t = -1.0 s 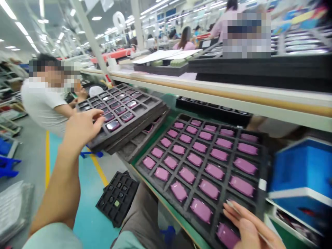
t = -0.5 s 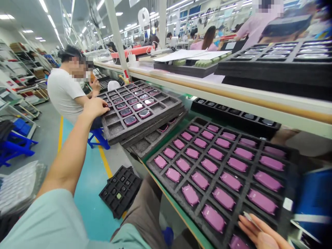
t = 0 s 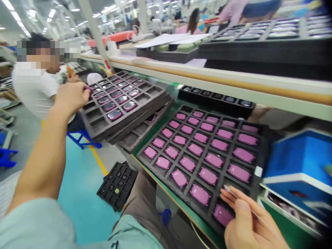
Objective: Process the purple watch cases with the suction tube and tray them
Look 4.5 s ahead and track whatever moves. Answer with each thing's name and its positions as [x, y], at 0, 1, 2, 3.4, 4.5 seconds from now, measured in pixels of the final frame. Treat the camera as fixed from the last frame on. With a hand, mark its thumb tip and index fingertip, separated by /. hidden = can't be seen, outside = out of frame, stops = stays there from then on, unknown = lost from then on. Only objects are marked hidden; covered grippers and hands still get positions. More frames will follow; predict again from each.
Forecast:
clear suction tube: [254, 214] outside outside outside outside
purple watch case: [87, 90] [230, 173] [229, 174] [227, 173] [228, 171]
left hand: [95, 92]/[93, 89] [229, 180]/[231, 173] [228, 180]/[232, 174] [224, 177]/[231, 173] [225, 176]/[229, 171]
right hand: [238, 196]/[234, 191] [246, 193]/[240, 184] [246, 191]/[240, 183] [247, 189]/[240, 180] [249, 187]/[240, 179]

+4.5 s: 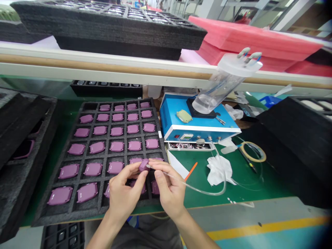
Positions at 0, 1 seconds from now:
clear suction tube: [203, 193] [208, 203]
purple watch case: [144, 165] [135, 167]
left hand: [144, 171]/[144, 164] [128, 156]/[132, 148]
right hand: [158, 170]/[150, 169] [163, 176]/[157, 170]

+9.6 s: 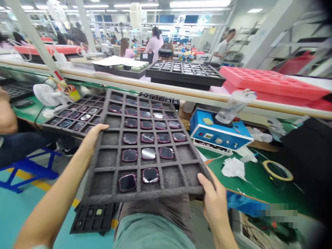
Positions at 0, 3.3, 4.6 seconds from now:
black foam tray of glass-faced cases: [145, 145] [165, 129] [168, 131]
left hand: [109, 126]/[114, 126] [156, 154]/[165, 141] [166, 115]/[166, 112]

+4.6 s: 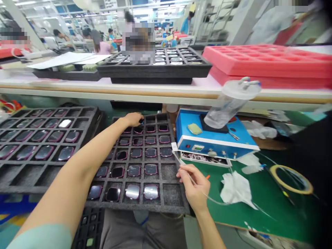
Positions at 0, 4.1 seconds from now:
clear suction tube: [215, 201] [205, 181]
left hand: [142, 125]/[143, 121] [149, 194]/[144, 180]
right hand: [181, 171]/[179, 169] [190, 172]/[190, 169]

